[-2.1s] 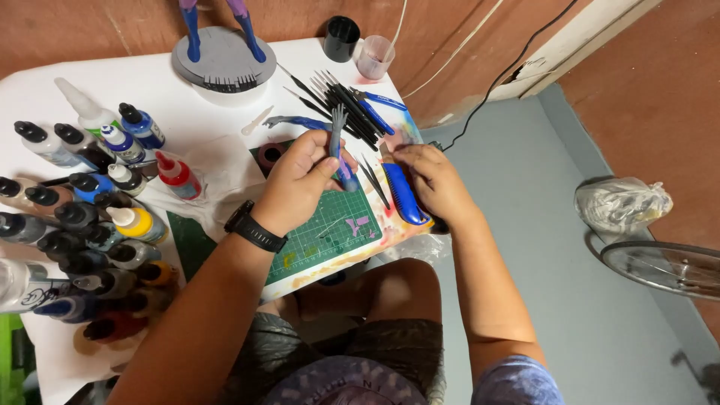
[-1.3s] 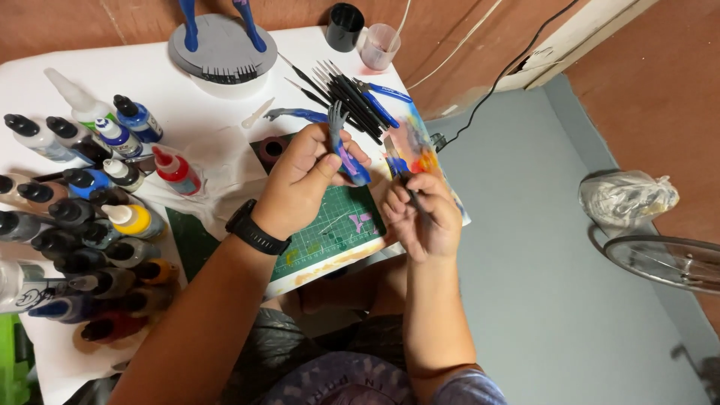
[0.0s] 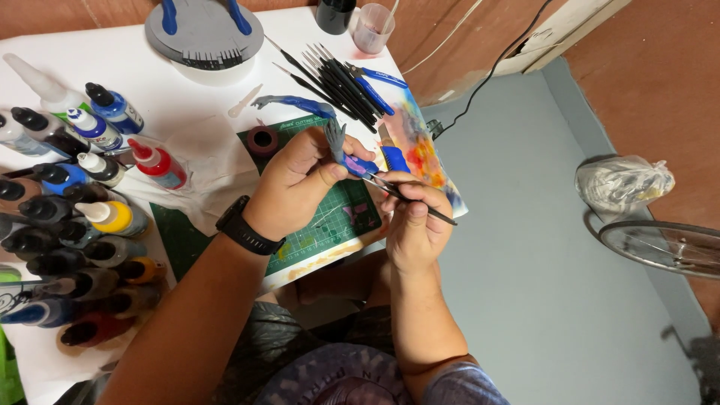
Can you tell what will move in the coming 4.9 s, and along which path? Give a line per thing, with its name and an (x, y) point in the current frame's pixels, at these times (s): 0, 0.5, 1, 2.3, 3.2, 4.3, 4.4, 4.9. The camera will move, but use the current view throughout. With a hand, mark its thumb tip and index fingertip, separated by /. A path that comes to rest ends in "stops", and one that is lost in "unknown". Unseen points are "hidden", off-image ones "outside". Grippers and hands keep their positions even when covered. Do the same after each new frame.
blue and grey figurine arm: (345, 156) (346, 157) (346, 157) (372, 180) (365, 171) (313, 120) (313, 121) (322, 128)
black tweezers: (412, 200) (412, 199) (416, 199) (385, 198) (386, 198) (365, 179) (353, 179) (362, 153)
left hand: (345, 160)/(349, 150) (346, 162)/(351, 151) (344, 162)/(348, 151) (370, 180)/(371, 174) (369, 177)/(365, 169) (305, 127)/(310, 106) (306, 126)/(311, 105) (318, 133)/(325, 111)
right hand: (422, 204)/(404, 192) (421, 200)/(403, 191) (439, 202)/(410, 195) (371, 170)/(373, 172) (374, 181)/(375, 189) (362, 187)/(364, 185) (356, 188)/(357, 185) (365, 165)/(369, 154)

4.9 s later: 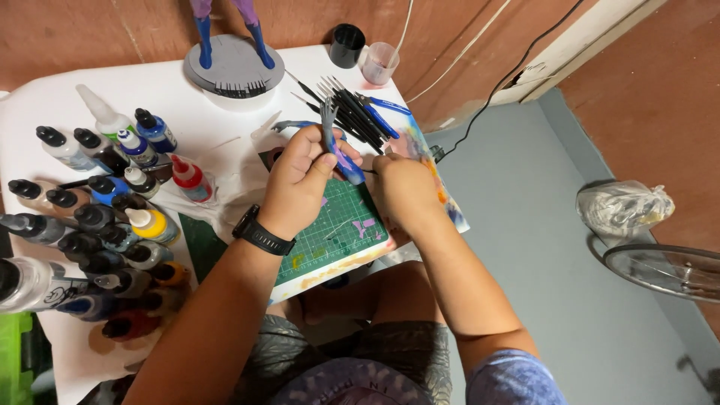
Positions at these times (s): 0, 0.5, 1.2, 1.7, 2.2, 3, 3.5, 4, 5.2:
blue and grey figurine arm: (336, 149) (348, 151) (348, 161) (335, 148) (317, 142) (322, 144) (325, 144) (324, 139) (336, 155)
black tweezers: (370, 172) (388, 175) (421, 180) (381, 181) (375, 184) (367, 188) stops
strip of purple masking tape: (324, 201) (324, 201) (324, 201) (324, 201) (324, 201) (324, 201) (324, 201) (338, 209) (386, 199)
left hand: (333, 153)/(339, 134) (346, 165)/(355, 146) (347, 163)/(361, 145) (323, 150)/(337, 132) (309, 139)/(320, 123) (315, 141)/(330, 122) (316, 143)/(331, 124) (326, 143)/(327, 123) (327, 151)/(342, 135)
right hand: (373, 183)/(376, 174) (352, 173)/(364, 159) (398, 172)/(391, 181) (382, 194)/(378, 176) (338, 200)/(337, 196) (331, 203)/(328, 202) (329, 201)/(332, 199) (349, 203)/(348, 206) (395, 198)/(396, 203)

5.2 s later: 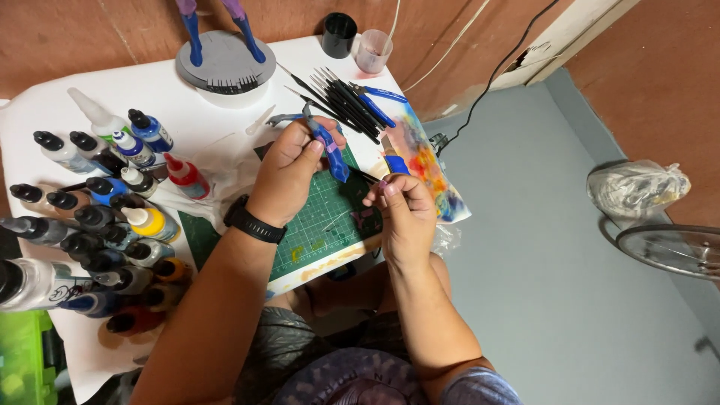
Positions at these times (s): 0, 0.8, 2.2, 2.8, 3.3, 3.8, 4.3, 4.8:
blue and grey figurine arm: (327, 144) (342, 149) (365, 175) (360, 163) (357, 169) stops
strip of purple masking tape: (382, 187) (410, 129) (393, 110) (400, 156) (376, 179) (370, 183) stops
left hand: (318, 140)/(333, 123) (345, 156)/(346, 140) (355, 185)/(363, 170) (353, 188)/(355, 162) (353, 191)/(354, 166) (353, 193)/(348, 163) (352, 188)/(354, 165) (353, 190)/(356, 167)
right hand: (390, 185)/(392, 190) (372, 169)/(419, 139) (381, 159)/(406, 119) (405, 154)/(406, 158) (377, 181)/(394, 186) (380, 181)/(401, 163) (371, 185)/(389, 166) (371, 186)/(387, 167)

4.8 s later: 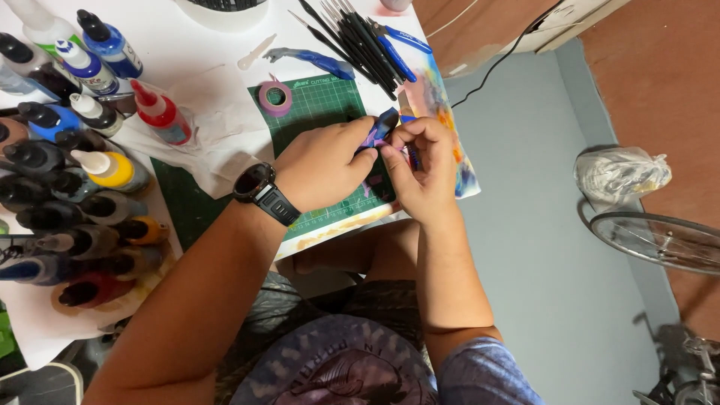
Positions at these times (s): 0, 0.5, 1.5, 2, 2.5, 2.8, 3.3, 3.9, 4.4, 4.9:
left hand: (370, 152)/(374, 124) (371, 152)/(374, 125) (370, 147)/(372, 132) (370, 147)/(371, 135) (370, 145)/(371, 132) (369, 144)/(374, 130) (371, 144)/(375, 134) (373, 145)/(382, 134) (372, 146)/(384, 136) (374, 140)/(376, 149)

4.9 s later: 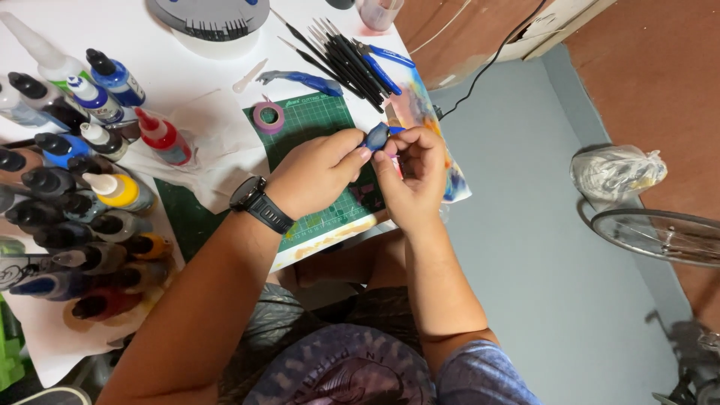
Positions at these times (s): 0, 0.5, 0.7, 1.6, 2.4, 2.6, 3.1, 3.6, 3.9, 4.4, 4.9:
blue and grey figurine arm: (375, 139) (371, 138) (372, 139) (371, 133) (368, 132) (369, 132) (367, 129) stops
strip of purple masking tape: (369, 152) (373, 151) (373, 151) (375, 141) (385, 141) (385, 141) (380, 141) (376, 141) (367, 141) (370, 140) hidden
left hand: (361, 150)/(365, 159) (359, 149)/(359, 168) (361, 150)/(360, 163) (365, 137)/(370, 162) (362, 142)/(372, 144) (363, 144)/(371, 147) (357, 141)/(367, 143) (356, 137)/(367, 144) (353, 143)/(364, 147) (360, 141)/(358, 138) (355, 137)/(360, 141)
right hand: (381, 153)/(408, 137) (380, 152)/(404, 132) (376, 152)/(404, 132) (387, 150)/(397, 136) (381, 142)/(385, 143) (379, 142)/(384, 144) (377, 143)/(378, 148) (376, 139)/(380, 147) (377, 139)/(380, 146) (375, 139)/(378, 146) (371, 139)/(374, 146)

